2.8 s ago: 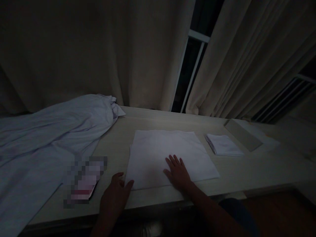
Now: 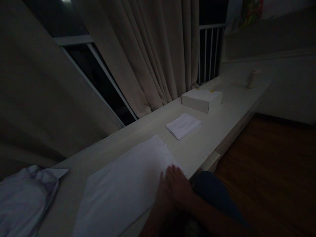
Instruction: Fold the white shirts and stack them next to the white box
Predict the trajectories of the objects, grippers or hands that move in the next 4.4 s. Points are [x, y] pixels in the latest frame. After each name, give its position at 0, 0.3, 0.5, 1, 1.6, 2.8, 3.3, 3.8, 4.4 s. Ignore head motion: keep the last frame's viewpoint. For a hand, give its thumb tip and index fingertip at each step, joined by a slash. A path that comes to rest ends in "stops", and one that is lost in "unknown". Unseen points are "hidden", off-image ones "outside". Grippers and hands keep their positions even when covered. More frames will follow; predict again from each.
right hand: [165, 185]/[165, 170] [158, 172]/[163, 158] [153, 160]/[159, 149] [148, 142]/[155, 135] [147, 167]/[151, 158] [151, 169]/[152, 158] [152, 169]/[152, 159] [159, 163]/[160, 153] [165, 181]/[162, 173]

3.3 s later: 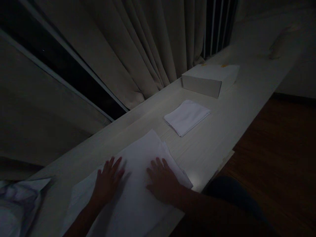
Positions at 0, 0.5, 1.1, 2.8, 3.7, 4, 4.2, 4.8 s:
white shirt: [129, 191] [129, 191] [129, 191] [132, 236] outside [126, 206] [120, 207] [119, 209]
right hand: [146, 187]/[147, 170] [156, 176]/[157, 160] [166, 207]/[162, 191] [218, 226]/[201, 216] [134, 135]/[141, 119] [144, 144]/[146, 134] [152, 162]/[151, 152] outside

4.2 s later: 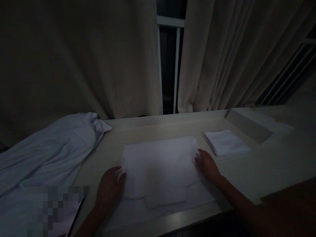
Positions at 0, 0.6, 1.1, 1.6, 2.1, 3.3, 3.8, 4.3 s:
left hand: [127, 172]/[123, 167] [157, 201]/[163, 194] [162, 199]/[162, 197] [151, 207]/[154, 203] [149, 211]/[150, 212] [117, 180]/[119, 175] [121, 177]/[121, 179] [117, 178]/[121, 178]
right hand: [195, 158]/[196, 150] [175, 201]/[174, 199] [170, 211]/[173, 215] [178, 203]/[172, 198] [182, 202]/[183, 206] [177, 182]/[177, 184] [176, 184]/[176, 186] [127, 182]/[123, 172]

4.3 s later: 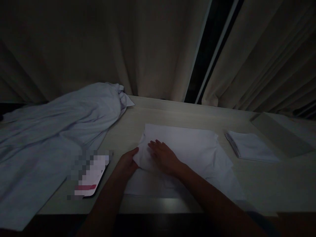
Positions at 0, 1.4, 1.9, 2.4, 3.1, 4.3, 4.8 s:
right hand: [153, 155]/[149, 145] [139, 149]/[136, 142] [141, 146]/[138, 140] [140, 152]/[138, 146] [141, 145]/[140, 139] [136, 142]/[138, 134] [245, 157]/[241, 152]

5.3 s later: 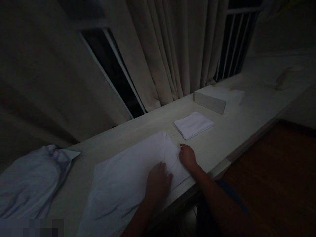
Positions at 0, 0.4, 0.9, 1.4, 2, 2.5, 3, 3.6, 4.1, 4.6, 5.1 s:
left hand: [170, 175]/[165, 165] [152, 169]/[149, 159] [144, 171]/[141, 163] [144, 171]/[141, 163] [144, 171]/[141, 163] [143, 171]/[140, 163] [144, 171]/[140, 163] [143, 172]/[141, 163] [162, 141]/[164, 136] [167, 138]/[167, 134] [168, 140]/[168, 134]
right hand: [182, 152]/[180, 145] [174, 151]/[176, 149] [173, 150]/[177, 148] [173, 147]/[174, 151] [172, 148]/[170, 153] [174, 152]/[173, 154] [174, 151]/[175, 149] [163, 161]/[167, 148] [165, 161]/[169, 148] stops

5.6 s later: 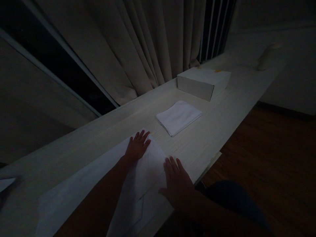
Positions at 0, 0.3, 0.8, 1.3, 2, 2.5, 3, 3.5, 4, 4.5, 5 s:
white shirt: [114, 194] [114, 194] [114, 194] [105, 209] [104, 207] [91, 222] [80, 236] outside stops
left hand: [149, 142]/[149, 133] [138, 139]/[136, 129] outside outside outside outside outside outside outside outside outside
right hand: [157, 192]/[163, 165] [173, 158]/[174, 147] [142, 196]/[140, 175] outside [110, 236]/outside outside [132, 215]/[131, 204] outside outside/[156, 228] [156, 196]/[152, 176] [186, 216]/[164, 202]

